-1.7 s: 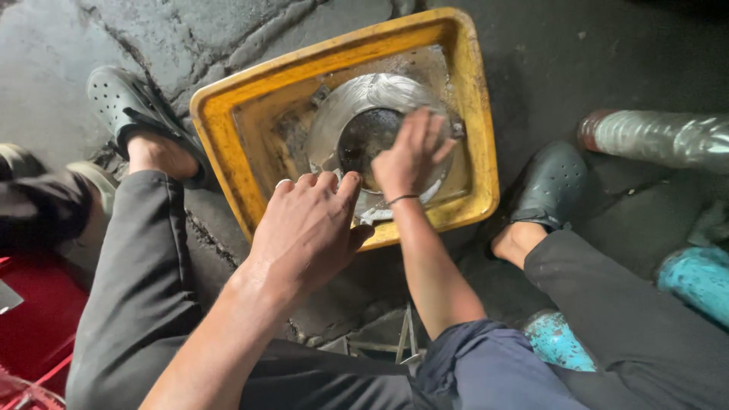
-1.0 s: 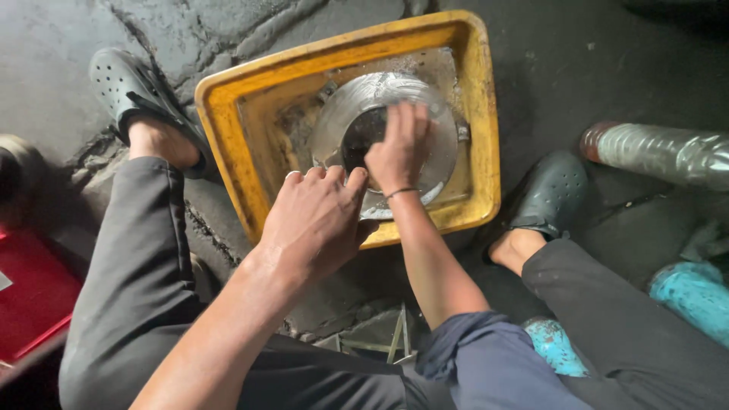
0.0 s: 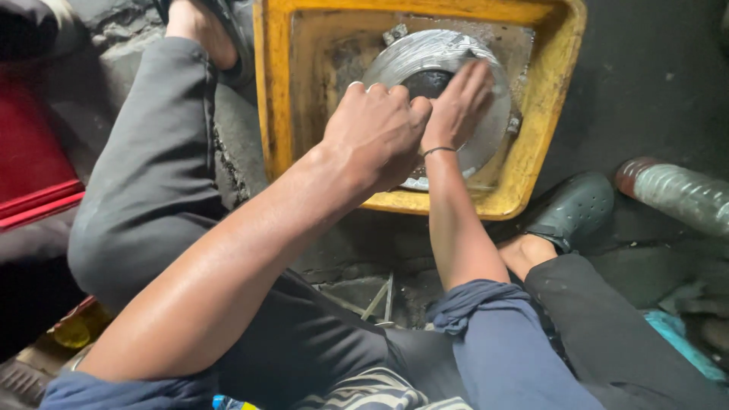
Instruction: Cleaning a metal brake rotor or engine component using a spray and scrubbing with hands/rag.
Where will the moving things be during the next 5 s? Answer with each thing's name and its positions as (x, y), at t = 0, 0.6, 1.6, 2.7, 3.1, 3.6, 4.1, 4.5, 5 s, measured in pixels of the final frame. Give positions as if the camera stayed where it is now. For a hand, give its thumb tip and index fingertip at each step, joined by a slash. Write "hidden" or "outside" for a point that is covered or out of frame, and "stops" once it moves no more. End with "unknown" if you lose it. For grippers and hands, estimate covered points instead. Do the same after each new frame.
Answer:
small dark piece of sandpaper: (469, 56) (408, 58) (434, 53) (394, 92) (380, 105) (424, 84) (473, 61) (453, 61) (448, 55)
left hand: (412, 147)/(410, 117) (415, 159)/(417, 90) (383, 148)/(383, 128) (391, 145)/(373, 98) (388, 129)/(370, 81) (392, 131)/(370, 74) (387, 131)/(369, 73) (392, 131)/(376, 82) (396, 133)/(386, 92)
right hand: (441, 89)/(474, 61) (388, 93)/(415, 58) (416, 92)/(420, 54) (399, 113)/(398, 79) (404, 134)/(388, 101) (441, 117)/(429, 84) (460, 100)/(452, 70) (428, 97)/(433, 71) (432, 95)/(437, 57)

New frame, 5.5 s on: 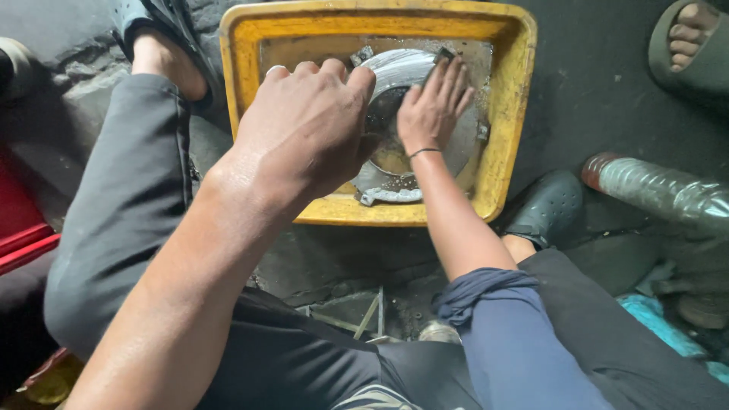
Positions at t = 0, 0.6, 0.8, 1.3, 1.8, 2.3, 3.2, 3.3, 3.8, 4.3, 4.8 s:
small dark piece of sandpaper: (444, 57) (423, 61) (415, 62) (435, 51) (439, 57) (431, 60) (412, 135) (410, 142) (401, 175) (377, 159) (368, 190)
left hand: (375, 142)/(353, 93) (378, 140)/(355, 93) (369, 140)/(351, 93) (368, 139)/(339, 91) (365, 137)/(339, 84) (366, 139)/(341, 90) (360, 145)/(344, 96) (361, 146)/(342, 97) (358, 140)/(336, 89) (354, 125)/(330, 68) (350, 115)/(334, 70)
right hand: (410, 85)/(435, 60) (350, 117)/(366, 85) (389, 97)/(411, 63) (403, 85)/(427, 53) (410, 89)/(434, 59) (401, 97)/(418, 66) (319, 168)/(332, 141) (337, 180)/(341, 150) (398, 180)/(397, 155) (373, 167)/(379, 154) (356, 166)/(358, 147)

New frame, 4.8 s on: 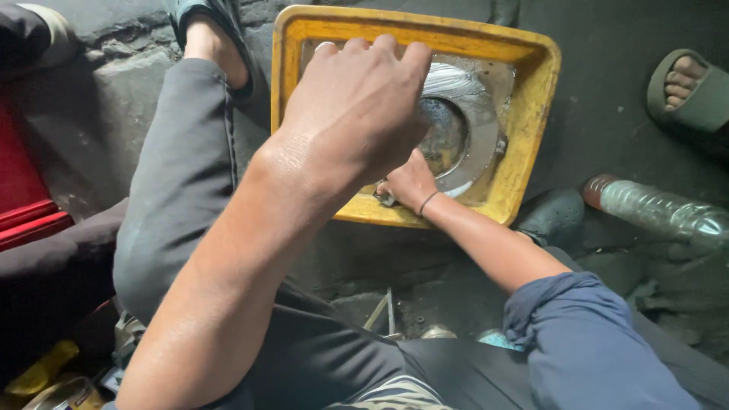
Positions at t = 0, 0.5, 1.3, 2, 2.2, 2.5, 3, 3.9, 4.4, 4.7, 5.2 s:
small dark piece of sandpaper: (385, 196) hidden hidden hidden hidden hidden hidden (400, 166) (455, 170) hidden hidden
left hand: (415, 122)/(404, 78) (421, 125)/(411, 79) (423, 130)/(408, 82) (422, 130)/(413, 86) (427, 135)/(415, 78) (432, 143)/(416, 87) (430, 142)/(418, 85) (423, 143)/(415, 91) (436, 151)/(431, 90) (439, 151)/(431, 89) (437, 153)/(430, 97)
right hand: (377, 172)/(379, 153) (362, 123)/(374, 95) (365, 160)/(364, 139) (362, 134)/(372, 113) (414, 182)/(431, 170) (399, 182)/(421, 176) (391, 165)/(409, 159) (397, 161)/(416, 151) (449, 179)/(458, 161) (437, 179)/(447, 176) (451, 167)/(456, 171)

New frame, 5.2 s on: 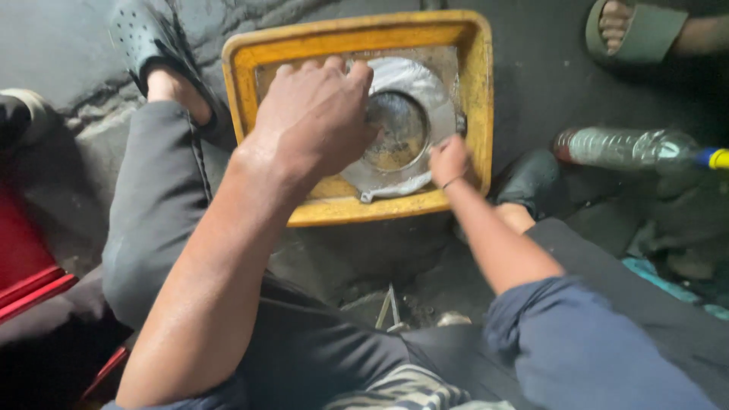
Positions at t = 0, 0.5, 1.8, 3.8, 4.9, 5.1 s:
left hand: (376, 132)/(356, 87) (378, 133)/(361, 90) (375, 139)/(358, 100) (269, 115)/(266, 112) (366, 134)/(351, 107) (368, 128)/(355, 101)
right hand: (427, 152)/(433, 154) (426, 153)/(439, 150) (432, 136)/(444, 130) unknown

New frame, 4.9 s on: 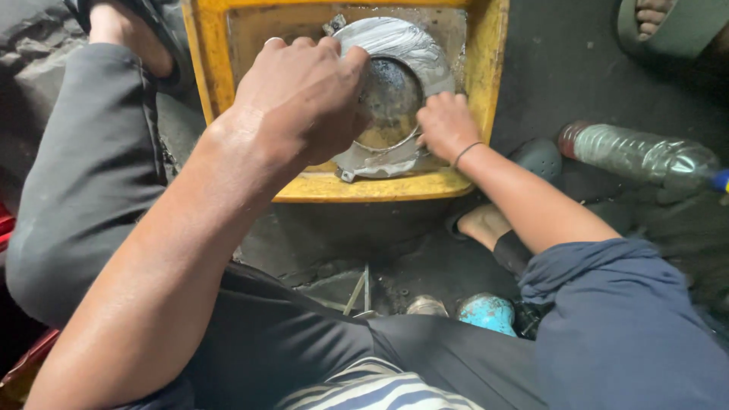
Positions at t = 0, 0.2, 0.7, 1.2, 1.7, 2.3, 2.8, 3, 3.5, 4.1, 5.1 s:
small dark piece of sandpaper: hidden hidden hidden (430, 199) (413, 112) outside outside outside outside outside outside
left hand: (362, 120)/(348, 76) (366, 111)/(354, 67) (376, 117)/(360, 66) (403, 220)/(395, 188) (401, 125)/(377, 111) (383, 10)/(370, 13) outside outside outside outside outside
right hand: (416, 152)/(426, 134) (398, 156)/(411, 137) (378, 137)/(393, 125) (427, 193)/(435, 190) (410, 107)/(414, 108) outside outside outside outside outside outside

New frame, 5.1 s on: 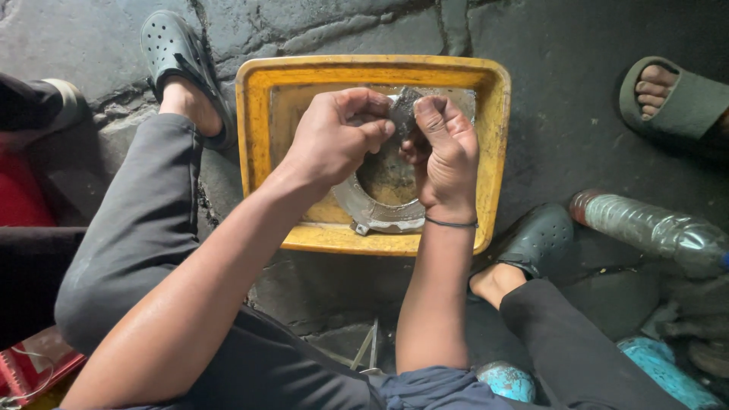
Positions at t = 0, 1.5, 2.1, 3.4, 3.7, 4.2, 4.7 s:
small dark piece of sandpaper: (403, 113) (443, 109) (385, 108) (391, 103) (387, 104) (386, 104) (389, 87)
left hand: (393, 124)/(390, 112) (304, 46)/(312, 54) (305, 49)/(315, 60) (328, 50)/(340, 63) (331, 53)/(341, 65) (329, 49)/(340, 62) (326, 48)/(339, 56)
right hand: (426, 102)/(424, 108) (438, 109)/(443, 102) (381, 116)/(379, 110) (365, 136)/(375, 114) (362, 135)/(372, 108) (375, 109)/(389, 88) (376, 80)/(388, 80)

